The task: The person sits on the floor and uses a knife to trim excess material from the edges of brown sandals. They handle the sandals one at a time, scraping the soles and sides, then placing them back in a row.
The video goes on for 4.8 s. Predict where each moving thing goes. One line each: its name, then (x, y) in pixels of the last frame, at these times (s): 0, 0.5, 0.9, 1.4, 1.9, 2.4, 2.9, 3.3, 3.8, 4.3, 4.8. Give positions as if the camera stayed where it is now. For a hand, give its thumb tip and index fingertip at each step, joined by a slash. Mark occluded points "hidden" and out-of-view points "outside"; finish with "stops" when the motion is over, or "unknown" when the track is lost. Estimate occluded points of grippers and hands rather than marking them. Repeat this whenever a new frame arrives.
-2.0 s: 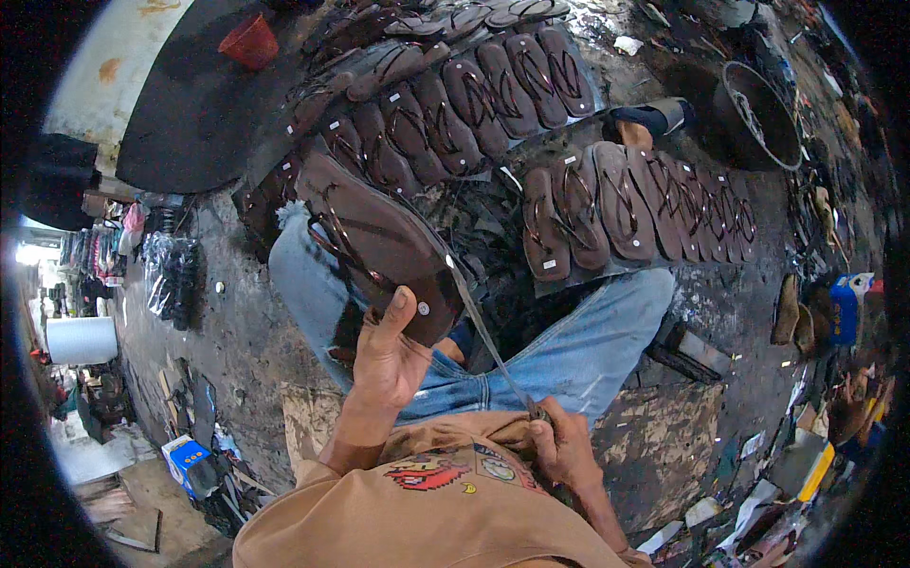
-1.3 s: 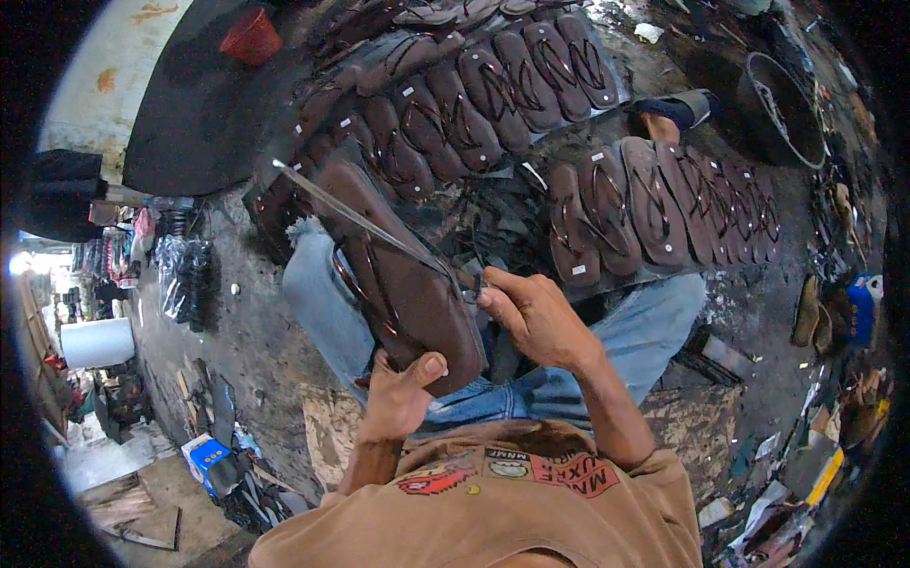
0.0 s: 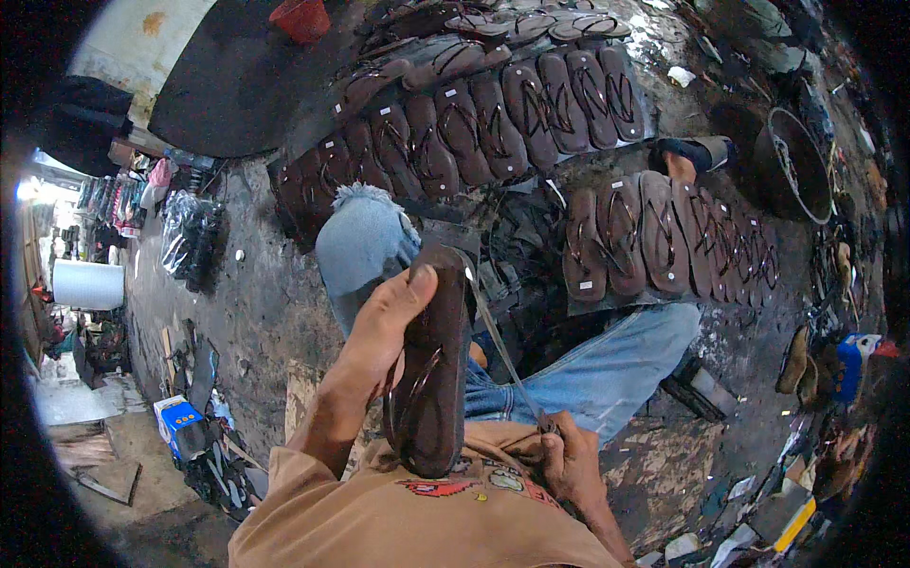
long knife: (506, 362) (453, 254) (596, 115) (538, 268) (493, 290) (482, 310) (664, 274) (719, 350) (637, 300) (561, 257) (547, 222)
brown sandal with round sticker: (431, 362) (444, 355) (448, 183) (476, 240) (461, 274) (455, 261) (462, 224) hidden hidden hidden hidden
brown sandal with rectangular label: (583, 246) (583, 246) (583, 246) (583, 246) (583, 246) (583, 246) (583, 246) (574, 242) (541, 184) (551, 193) (548, 195)
brown sandal with rectangular label: (621, 239) (621, 239) (621, 239) (621, 239) (621, 239) (621, 239) (621, 239) (621, 239) (615, 193) (630, 199) (625, 200)
left hand: (428, 266)/(451, 279) (467, 288)/(468, 276) (504, 173)/(506, 157) (487, 263)/(500, 239) (486, 318)/(481, 281) (478, 324)/(474, 294) (439, 246)/(448, 222) (588, 267)/(569, 263) (560, 202)/(537, 200) (565, 211)/(548, 208) (564, 211)/(547, 206)
right hand: (549, 424)/(549, 420) (536, 274)/(526, 241) (583, 240)/(573, 239) (575, 364)/(587, 358) (567, 372)/(579, 360) (567, 386)/(570, 380) (625, 322)/(604, 327) (700, 375)/(669, 370) (606, 361)/(600, 354) (554, 298)/(559, 299) (536, 272)/(536, 247)

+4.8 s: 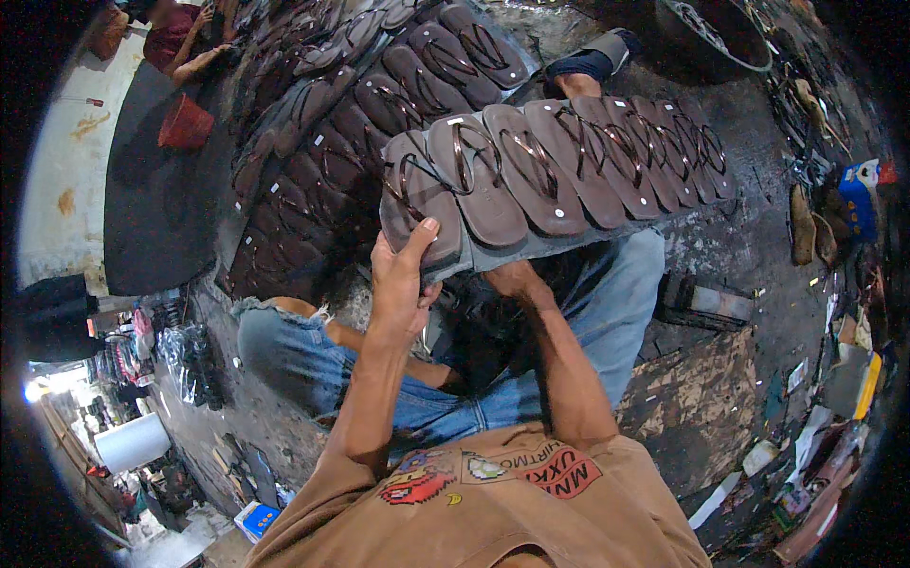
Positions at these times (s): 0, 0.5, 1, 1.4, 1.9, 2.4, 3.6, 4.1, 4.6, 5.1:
long knife: (464, 213) (467, 178) (474, 104) (464, 238) (391, 425) (408, 272) (530, 147) (470, 306) (372, 320) (664, 196)
brown sandal with rectangular label: (419, 206) (416, 220) (382, 276) (362, 363) (377, 412) (372, 418) (149, 250) (304, 295) (348, 336) (487, 254)
brown sandal with rectangular label: (476, 182) (473, 196) (470, 243) stops
left hand: (434, 219)/(423, 217) (426, 249)/(414, 236) (416, 368)/(378, 318) (301, 283)/(338, 282) (314, 328)/(352, 312) (313, 345)/(341, 319) (225, 302)/(238, 275) (319, 299)/(329, 272) (398, 381)/(388, 342) (390, 346)/(372, 283)
right hand: (475, 267)/(465, 243) (431, 229)/(438, 218) (401, 206)/(400, 223) (460, 312)/(457, 296) (483, 449)/(498, 434) (424, 298)/(433, 294) (538, 202)/(517, 221) (526, 385)/(531, 371) (461, 362)/(463, 342) (650, 251)/(613, 264)

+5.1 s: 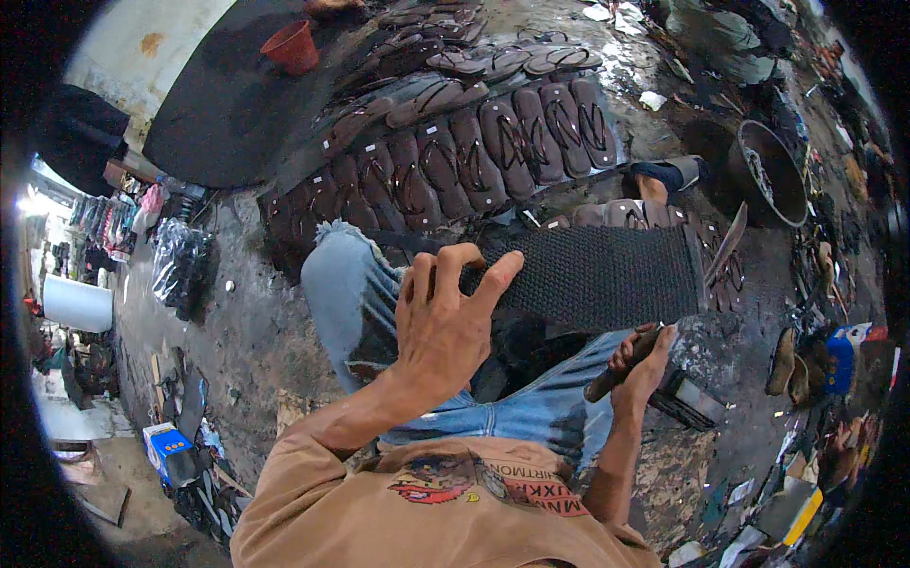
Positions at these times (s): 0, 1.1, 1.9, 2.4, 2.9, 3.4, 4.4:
long knife: (697, 291) (650, 281) (453, 336) (548, 150) (555, 332) (470, 349) (481, 390)
brown sandal with rectangular label: (583, 277) (403, 260) (428, 283) (437, 282) (437, 361) (443, 377) (425, 414)
left hand: (475, 317)/(511, 255) (411, 295)/(412, 266) (425, 319)/(434, 312) (459, 359)/(455, 324) (415, 261)/(437, 257) (413, 289)/(419, 269) (448, 382)/(444, 363)
right hand: (674, 327)/(642, 330) (631, 326)/(600, 332) (504, 413)/(510, 405) (535, 221)/(520, 231) (558, 371)/(543, 364) (515, 420)/(523, 416) (550, 454)/(554, 446)

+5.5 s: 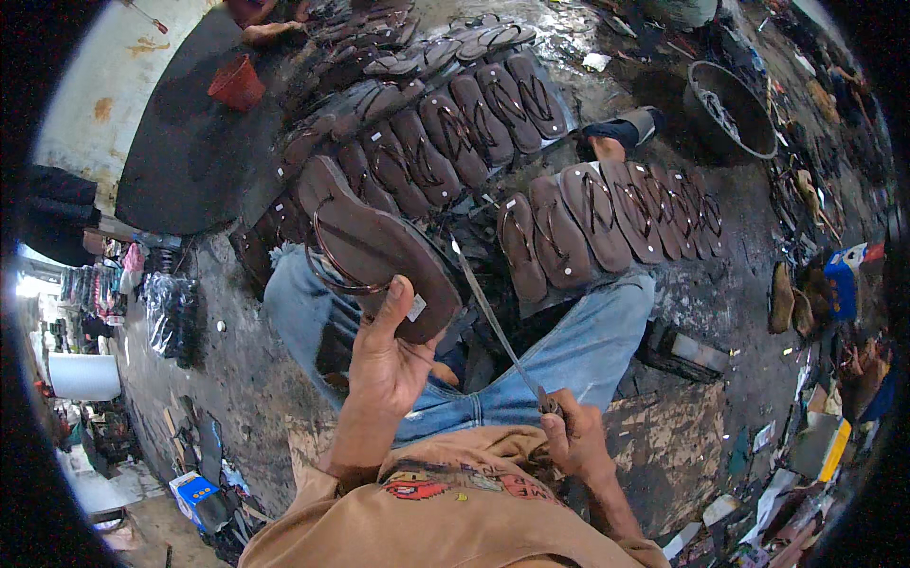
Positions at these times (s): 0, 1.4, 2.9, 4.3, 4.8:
long knife: (498, 334) (711, 345) (654, 377) (501, 240) (496, 237)
brown sandal with rectangular label: (522, 250) (511, 237) (479, 208) (469, 208) (471, 213)
sole sheet with a row of brown sandals: (611, 220) (611, 218) (585, 202) (584, 213) (592, 216)
left hand: (400, 289)/(401, 269) (509, 253)/(504, 258) (470, 206)/(479, 215) (489, 207)/(489, 215) (483, 206)/(491, 221)
right hand: (541, 414)/(546, 407) (693, 364)/(694, 353) (638, 407)/(656, 399) (501, 287)/(511, 286) (485, 267)/(496, 249)

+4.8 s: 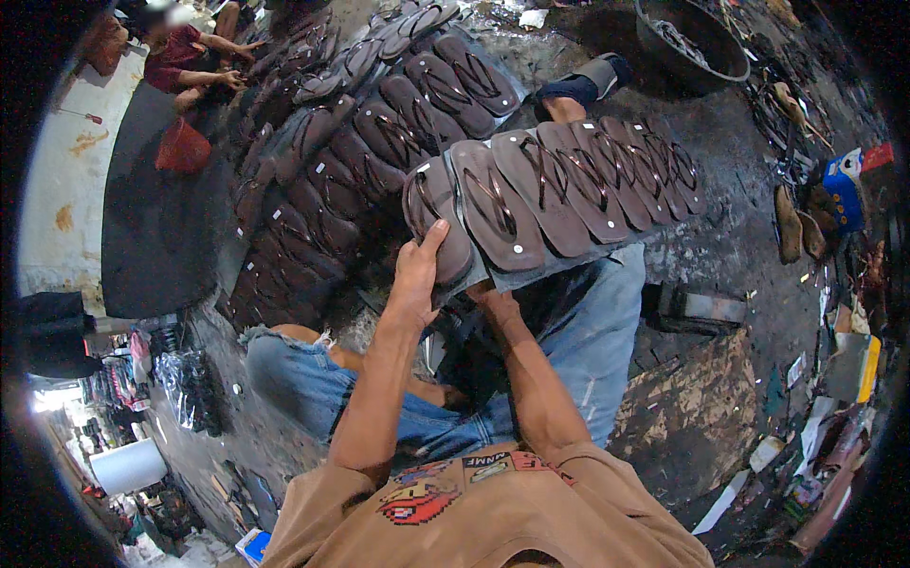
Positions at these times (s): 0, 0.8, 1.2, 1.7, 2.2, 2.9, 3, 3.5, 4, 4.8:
long knife: (471, 239) (424, 222) (420, 195) (512, 185) (452, 382) (457, 418) (459, 426) (463, 454) (611, 219) (404, 347)
brown sandal with rectangular label: (437, 223) (365, 236) (388, 290) (439, 372) (394, 425) (410, 418) (347, 388) (408, 497) (204, 278) (348, 364)
left hand: (441, 221)/(456, 231) (347, 278)/(372, 274) (311, 293)/(334, 256) (388, 324)/(386, 296) (338, 361)/(357, 350) (372, 362)/(371, 329) (349, 366)/(344, 320) (420, 490)/(417, 458) (339, 398)/(344, 365) (412, 411)/(400, 378)
right hand: (467, 273)/(475, 252) (417, 236)/(418, 258) (440, 341)/(445, 325) (451, 328)/(455, 301) (513, 439)/(514, 426) (393, 279)/(405, 280) (431, 237)/(433, 244) (560, 477)/(561, 462) (598, 299)/(571, 306) (502, 389)/(512, 388)

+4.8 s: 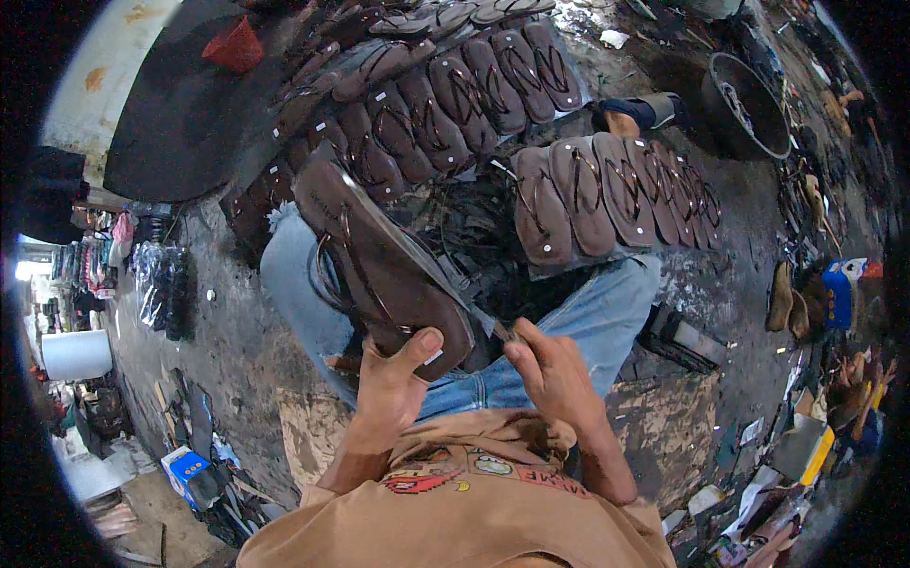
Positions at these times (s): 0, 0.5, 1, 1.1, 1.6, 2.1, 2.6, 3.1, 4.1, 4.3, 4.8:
long knife: (434, 277) (377, 243) (421, 143) (442, 104) (550, 245) (433, 261) (406, 227) (501, 226) (562, 181) (545, 228) (512, 272)
brown sandal with rectangular label: (384, 270) (377, 267) (403, 274) (385, 264) (390, 333) (391, 354) (394, 343) (393, 185) (393, 260) (428, 244) (409, 220)
left hand: (437, 335)/(430, 300) (425, 342)/(414, 306) (430, 365)/(413, 322) (442, 378)/(419, 331) (361, 232)/(391, 230) (381, 263)/(395, 253) (386, 271)/(405, 255) (415, 177)/(425, 160) (427, 316)/(422, 290) (474, 306)/(465, 294) (433, 237)/(422, 212)
right hand: (518, 344)/(525, 347) (459, 290)/(469, 290) (418, 183)/(419, 191) (435, 158)/(415, 179) (536, 294)/(530, 284) (492, 328)/(504, 319) (464, 237)/(456, 186) (526, 308)/(534, 308) (525, 264)/(531, 256) (492, 316)/(499, 305) (558, 367)/(553, 362)

